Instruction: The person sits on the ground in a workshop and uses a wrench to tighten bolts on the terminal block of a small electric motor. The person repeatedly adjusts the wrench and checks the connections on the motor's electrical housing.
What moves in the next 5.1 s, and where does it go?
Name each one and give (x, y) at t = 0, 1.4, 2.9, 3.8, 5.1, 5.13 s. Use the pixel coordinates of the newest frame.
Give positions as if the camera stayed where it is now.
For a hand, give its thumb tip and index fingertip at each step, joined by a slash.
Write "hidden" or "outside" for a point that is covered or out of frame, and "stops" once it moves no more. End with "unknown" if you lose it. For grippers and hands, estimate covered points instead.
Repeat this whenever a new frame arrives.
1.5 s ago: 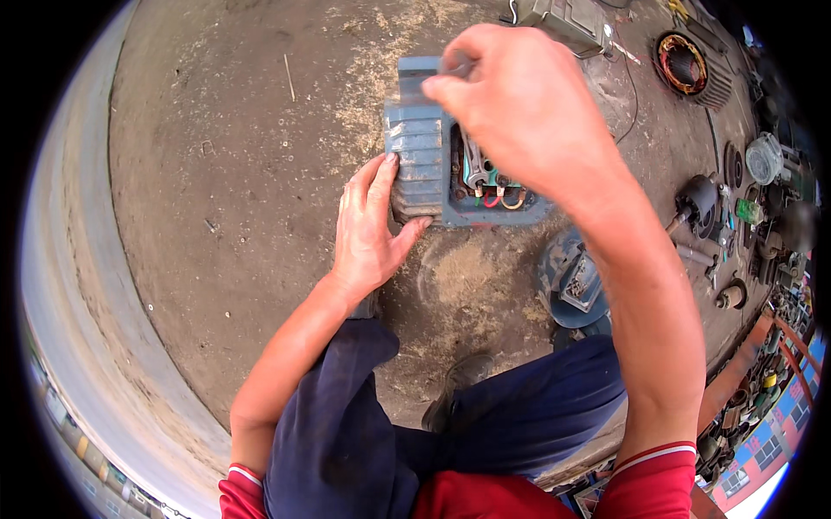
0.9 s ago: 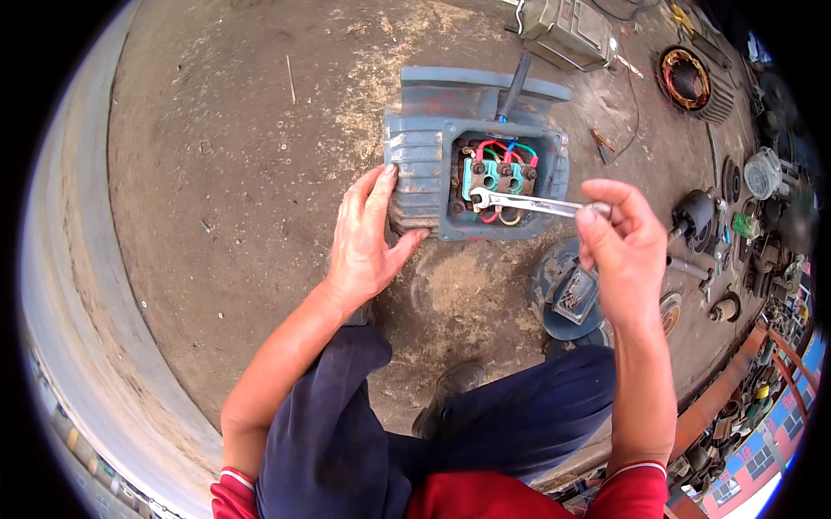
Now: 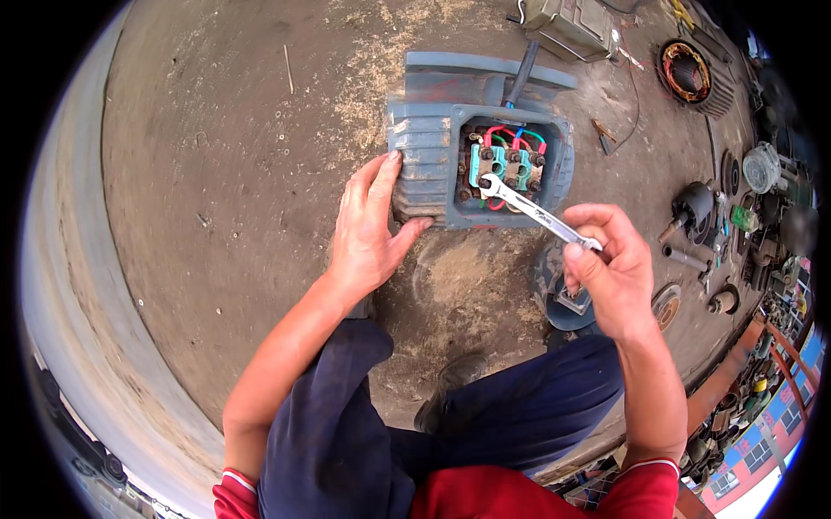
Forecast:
silver combination wrench: (538, 214) (453, 235) hidden (540, 148) (554, 197) (555, 195)
left hand: (420, 224)/(395, 151) (417, 224)/(392, 151) (413, 212)/(403, 145) (449, 183)/(451, 162) (483, 176)/(481, 158) (486, 178)/(485, 159)
right hand: (567, 242)/(567, 215) (430, 305)/(433, 281) (529, 115)/(537, 112) (592, 154)/(590, 158) (584, 197)/(578, 194) (586, 197)/(581, 196)

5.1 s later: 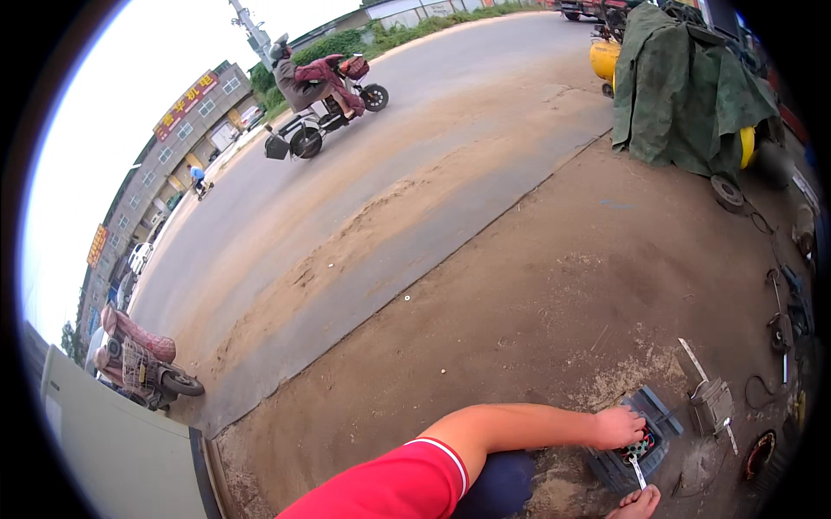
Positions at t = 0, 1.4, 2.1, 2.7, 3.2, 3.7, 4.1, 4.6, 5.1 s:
silver combination wrench: (639, 474) (635, 496) (624, 516) (620, 509) (628, 515) outside (624, 515) stops
left hand: (623, 445)/(629, 438) (609, 419)/(609, 413) (612, 438)/(614, 433) (608, 438)/(614, 432) (599, 460)/(606, 452) (615, 438)/(624, 431) stops
right hand: (650, 481)/(649, 480) (639, 505)/(637, 504) outside outside outside outside outside stops

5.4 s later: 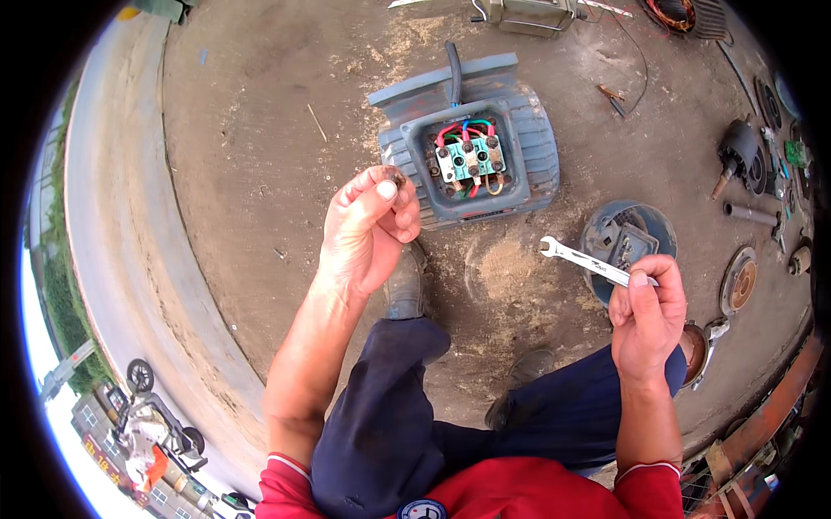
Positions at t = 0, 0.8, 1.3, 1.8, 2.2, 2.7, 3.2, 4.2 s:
silver combination wrench: (595, 265) (593, 270) (588, 268) (544, 186) (542, 164) (542, 164) (530, 169) (538, 149)
small rusty terminal nut: (396, 179) (446, 179) (446, 178) hidden hidden hidden hidden hidden
left hand: (389, 179)/(390, 181) (443, 181)/(440, 172) (447, 188)/(438, 175) (451, 203)/(444, 168) (475, 217)/(446, 126) (489, 195)/(461, 108) (503, 183)/(465, 105) (499, 186)/(479, 129)
right hand: (638, 273)/(635, 270) (638, 280)/(636, 273) (634, 277)/(627, 270) (571, 223)/(564, 202) (571, 184)/(560, 182) (571, 176)/(562, 189) (539, 180)/(540, 196) (552, 149)/(560, 159)

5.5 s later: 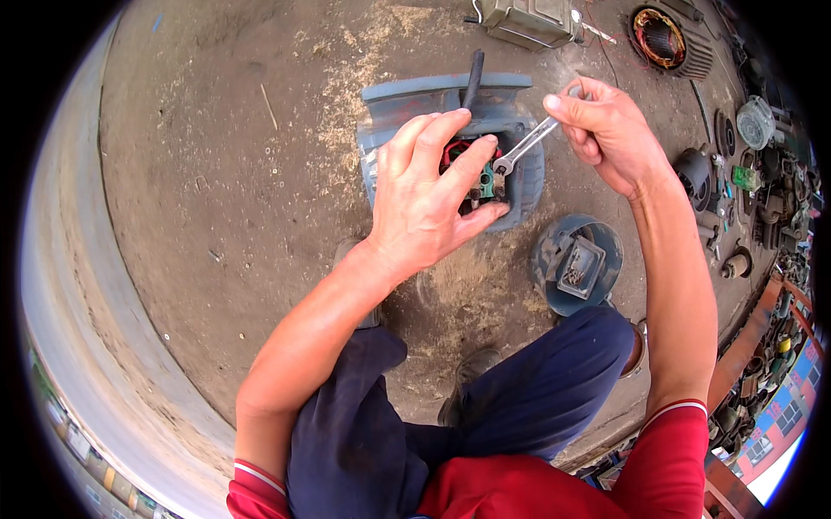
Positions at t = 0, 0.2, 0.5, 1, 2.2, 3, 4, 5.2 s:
silver combination wrench: (535, 135) (497, 149) (489, 215) (520, 115) (540, 212) (513, 212) (513, 220) (544, 154)
left hand: (487, 209)/(488, 144) (463, 202)/(464, 137) (449, 203)/(439, 137) (436, 210)/(373, 134) (459, 229)/(483, 192) (468, 222)/(487, 181) (383, 175)/(357, 131) (363, 181)/(334, 139)
right hand: (547, 101)/(554, 108) (455, 92)/(476, 87) (471, 274)/(468, 250) (513, 73)/(524, 78) (572, 251)/(568, 228) (533, 246)/(522, 237) (506, 273)/(510, 256) (581, 132)/(575, 134)

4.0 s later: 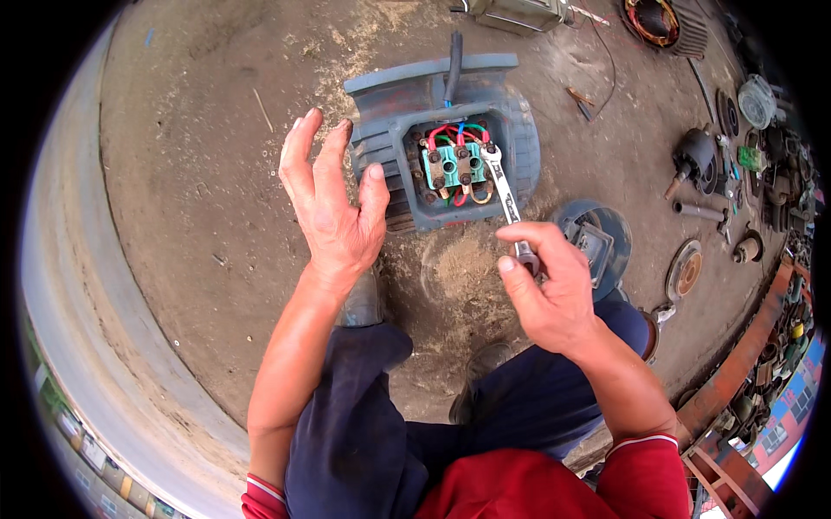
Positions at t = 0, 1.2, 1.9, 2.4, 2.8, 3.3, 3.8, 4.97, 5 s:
silver combination wrench: (508, 202) (538, 134) (536, 185) (472, 149) (524, 188) (458, 158) (535, 130) (452, 62) (510, 32)
left hand: (371, 166)/(340, 123) (350, 172)/(317, 133) (394, 172)/(357, 130) (398, 191)/(376, 146) (392, 201)/(376, 152) (394, 201)/(354, 155) (394, 208)/(353, 160) (381, 188)/(357, 148) (382, 184)/(362, 145)
right hand: (504, 258)/(507, 241) (574, 107)/(568, 111) (564, 212)/(564, 189) (378, 210)/(372, 182) (543, 234)/(538, 218) (384, 235)/(382, 217) (576, 107)/(571, 112) (452, 77)/(463, 73) (477, 56)/(488, 61)

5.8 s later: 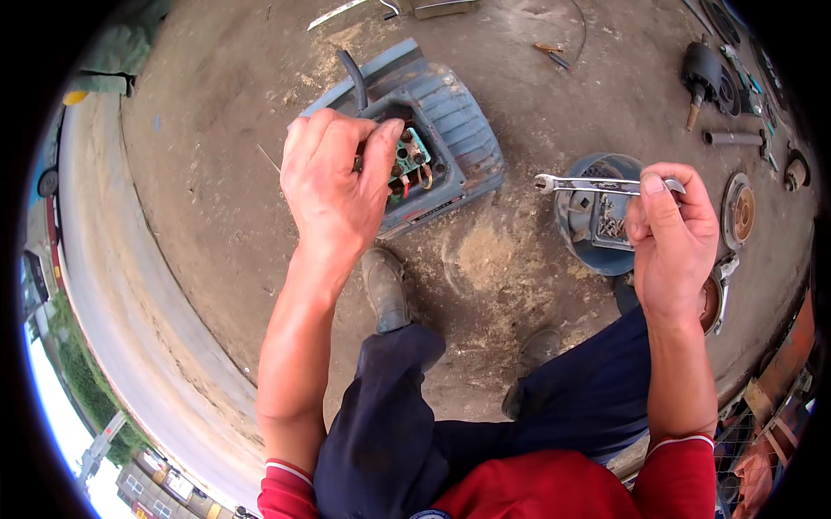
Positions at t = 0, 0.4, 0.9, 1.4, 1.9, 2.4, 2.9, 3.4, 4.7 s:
silver combination wrench: (605, 186) (592, 185) (568, 197) (461, 157) (488, 154) (479, 165) (479, 161) (497, 180) (456, 137)
left hand: (396, 129)/(375, 136) (405, 157)/(399, 143) (400, 150)/(405, 137) (395, 161)/(393, 134) (392, 138)/(401, 126) (380, 121)/(393, 112) (387, 131)/(402, 116) (388, 124)/(394, 110) (421, 224)/(352, 133)
right hand: (648, 177)/(642, 172) (632, 176)/(626, 171) (600, 187)/(600, 184) (487, 192)/(482, 161) (514, 194)/(511, 165) (503, 197)/(501, 171) (507, 190)/(502, 165) (520, 210)/(518, 185) (487, 126)/(482, 132)

